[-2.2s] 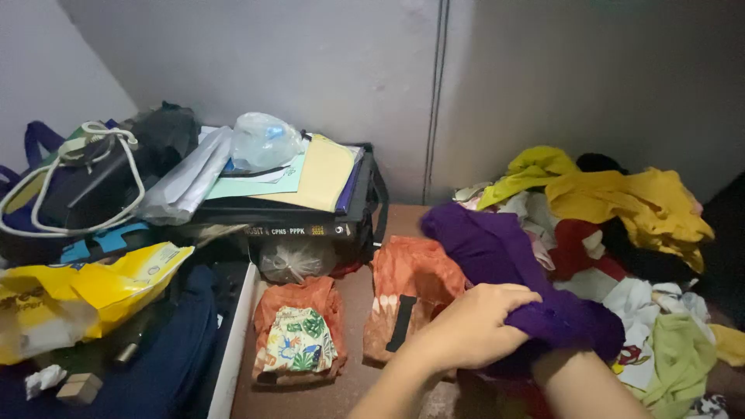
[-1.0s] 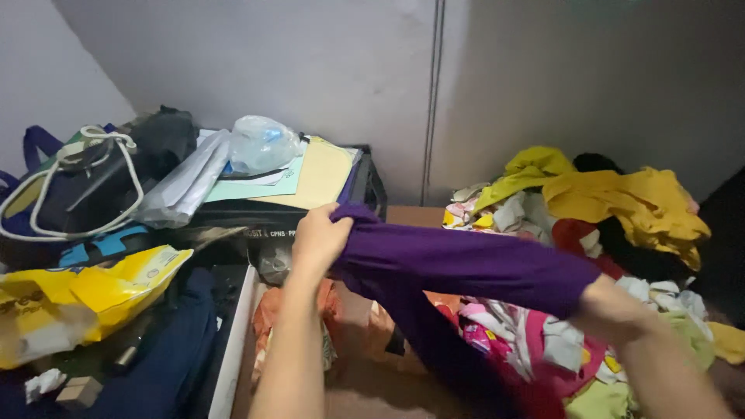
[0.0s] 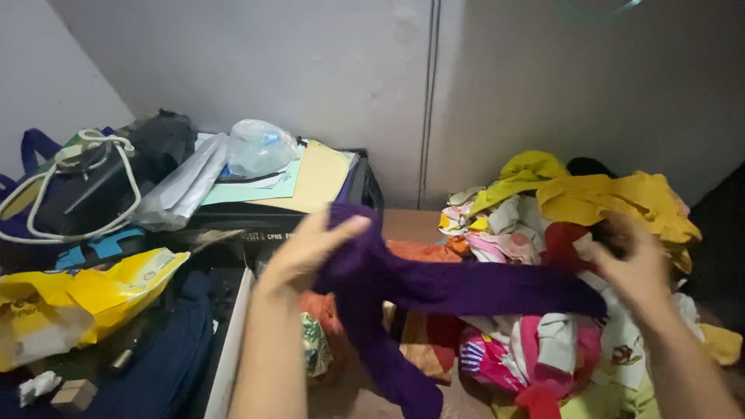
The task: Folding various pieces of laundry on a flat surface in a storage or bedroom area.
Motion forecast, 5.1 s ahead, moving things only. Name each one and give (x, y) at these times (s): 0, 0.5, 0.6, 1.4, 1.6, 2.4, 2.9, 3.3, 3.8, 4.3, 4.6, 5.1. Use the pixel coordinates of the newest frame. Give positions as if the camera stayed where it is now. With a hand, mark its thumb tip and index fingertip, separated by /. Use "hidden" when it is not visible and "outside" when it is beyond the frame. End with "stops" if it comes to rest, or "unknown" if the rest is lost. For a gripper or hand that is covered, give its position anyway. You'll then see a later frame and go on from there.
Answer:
purple pants: (402, 283) (426, 284) (428, 276) (428, 237) (440, 262) (427, 277) (436, 247) (432, 200) (425, 256) (425, 267) (408, 256) (335, 204)
left hand: (361, 223)/(367, 225) (424, 226)/(436, 230) (408, 201)/(420, 213) (356, 148)/(362, 102) (360, 156)/(366, 89) (395, 207)/(352, 183) (383, 141)/(350, 131) (365, 83)/(332, 41) (435, 157)/(408, 140) (440, 190)/(431, 176) (422, 167)/(423, 142) (318, 61)/outside
right hand: (582, 247)/(605, 221) (464, 222)/(448, 227) (464, 194)/(429, 208) (453, 214)/(427, 177) (492, 206)/(456, 169) (463, 206)/(472, 199) (503, 135)/(493, 143) (507, 66)/(510, 19) (448, 163)/(461, 143) (454, 177)/(472, 171) (441, 211)/(447, 200) (420, 286)/(430, 281)

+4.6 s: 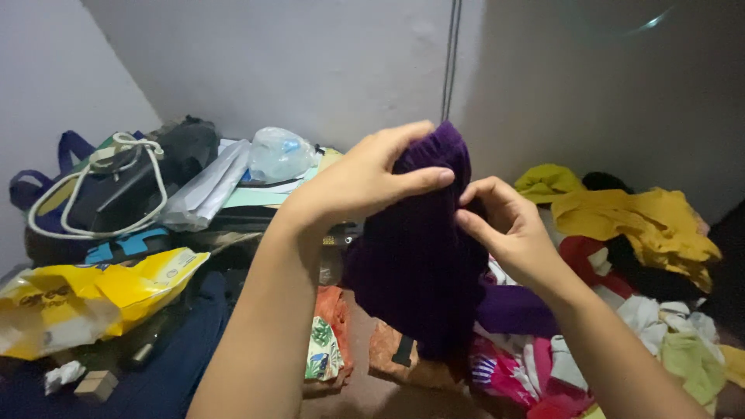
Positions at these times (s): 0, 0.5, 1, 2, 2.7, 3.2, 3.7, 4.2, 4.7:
purple pants: (425, 262) (356, 208) (357, 225) (356, 216) (361, 204) (377, 248) (429, 338) (425, 331) (421, 337)
left hand: (445, 175)/(445, 153) (354, 74)/(343, 18) (315, 62)/(319, 21) (299, 82)/(280, 50) (320, 72)/(299, 44) (254, 161)/(233, 147) (320, 302)/(303, 301) (310, 317)/(299, 307) (290, 323)/(285, 314)
right hand: (458, 220)/(464, 209) (432, 294)/(442, 290) (440, 296)/(425, 300) (473, 292)/(465, 281) (468, 288)/(453, 272) (532, 274)/(513, 261) (544, 310)/(544, 282) (554, 335)/(565, 318) (555, 301)/(569, 291)

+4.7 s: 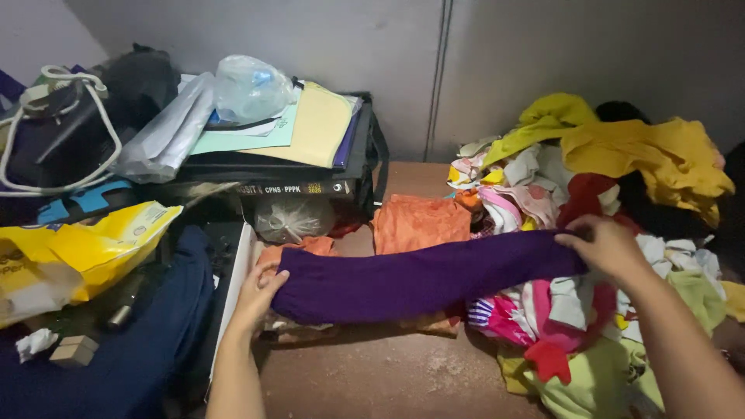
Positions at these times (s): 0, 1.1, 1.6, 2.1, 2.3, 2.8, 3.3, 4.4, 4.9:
purple pants: (419, 280) (427, 277) (417, 282) (424, 282) (405, 286) (379, 292) stops
left hand: (284, 272)/(278, 263) (285, 284)/(276, 267) (285, 285)/(274, 269) (298, 284)/(284, 265) (300, 283)/(282, 264) (300, 287)/(294, 275) (306, 288)/(278, 271) (418, 272)/(411, 269) (407, 287)/(394, 281)
right hand: (558, 239)/(573, 229) (585, 250)/(600, 219) (566, 248)/(584, 230) (581, 227)/(600, 207) (508, 235)/(526, 206) (414, 307)/(416, 263) (458, 275)/(455, 247) (448, 307)/(447, 288) (449, 280)/(459, 256)

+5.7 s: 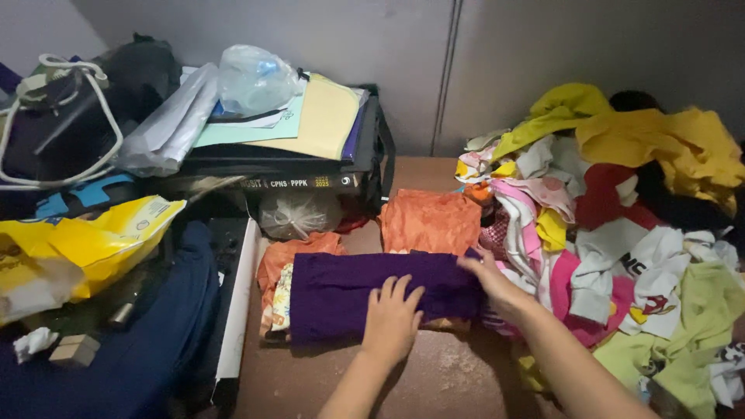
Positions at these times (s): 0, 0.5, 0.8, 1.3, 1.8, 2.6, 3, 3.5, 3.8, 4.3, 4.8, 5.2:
purple pants: (378, 291) (366, 293) (338, 290) (332, 297) (389, 222) (433, 253) (442, 271) stops
cream, red and grey sweatshirt: (611, 219) (611, 219) (611, 219) (611, 219) (611, 219) (611, 219) (611, 219) (611, 219) (611, 219) (597, 225) (529, 212) (485, 206)
left hand: (419, 312)/(420, 286) (331, 266)/(361, 271) (322, 279)/(313, 267) (316, 304)/(279, 274) (336, 214)/(384, 240) (409, 250)/(390, 222) (423, 281)/(425, 250) (582, 273)/(585, 228) (579, 292)/(586, 254) (549, 205)/(578, 236) (484, 220)/(494, 221) (368, 188)/(384, 178)
right hand: (464, 260)/(470, 251) (408, 273)/(425, 248) (348, 300)/(346, 270) (356, 303)/(360, 287) (400, 251)/(392, 217) (437, 310)/(423, 275) (493, 272)/(484, 253) (660, 261)/(661, 246) (617, 291)/(649, 275) (571, 275)/(563, 267) (596, 226)/(559, 240) (609, 199)/(591, 198)

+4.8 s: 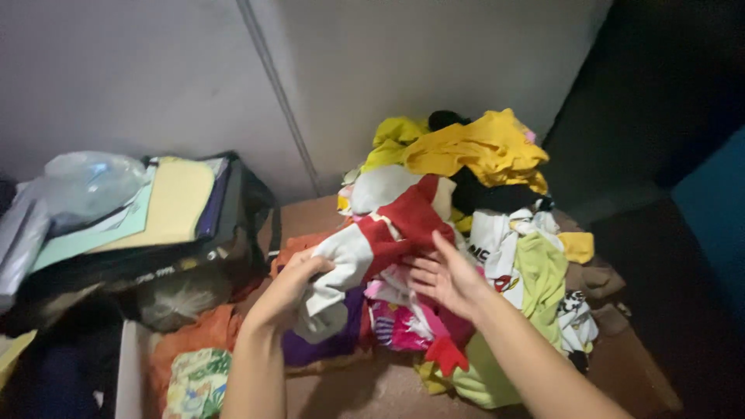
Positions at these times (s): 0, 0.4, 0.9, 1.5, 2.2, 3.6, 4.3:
cream, red and grey sweatshirt: (378, 239) (329, 248) (322, 273) (297, 297) (311, 315) (342, 241) (294, 314)
left hand: (327, 264)/(340, 261) (200, 271)/(217, 255) (282, 293)/(256, 259) (260, 256)/(268, 243) (215, 279)/(220, 279) (165, 302)/(190, 293) (215, 384)/(199, 371)
right hand: (434, 234)/(417, 252) (425, 213)/(417, 214) (340, 212)/(330, 200) (354, 233)/(355, 211) (366, 267)/(358, 246) (454, 57)/(462, 52) (348, 397)/(324, 348)

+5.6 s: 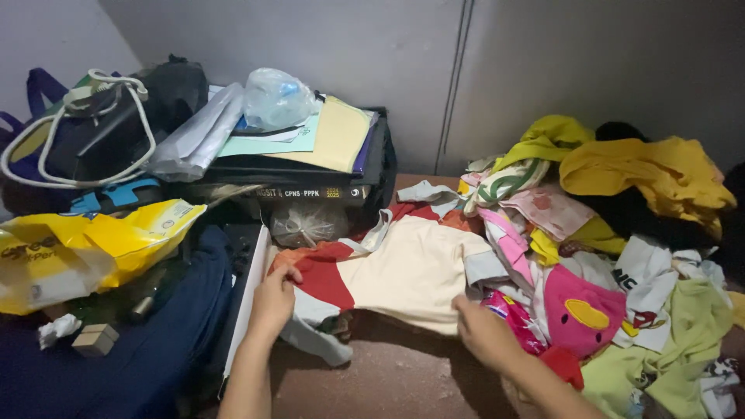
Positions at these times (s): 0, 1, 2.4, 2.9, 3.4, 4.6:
cream, red and grey sweatshirt: (398, 270) (406, 266) (414, 263) (408, 266) (419, 266) (400, 290)
left hand: (285, 281)/(295, 278) (282, 287)/(290, 273) (345, 259)/(341, 254) (343, 286)/(321, 264) (318, 273)/(329, 260) (309, 314)/(314, 309)
right hand: (460, 317)/(455, 308) (484, 340)/(476, 318) (376, 287)/(370, 289) (441, 265)/(437, 257) (468, 317)/(480, 303) (474, 374)/(446, 351)

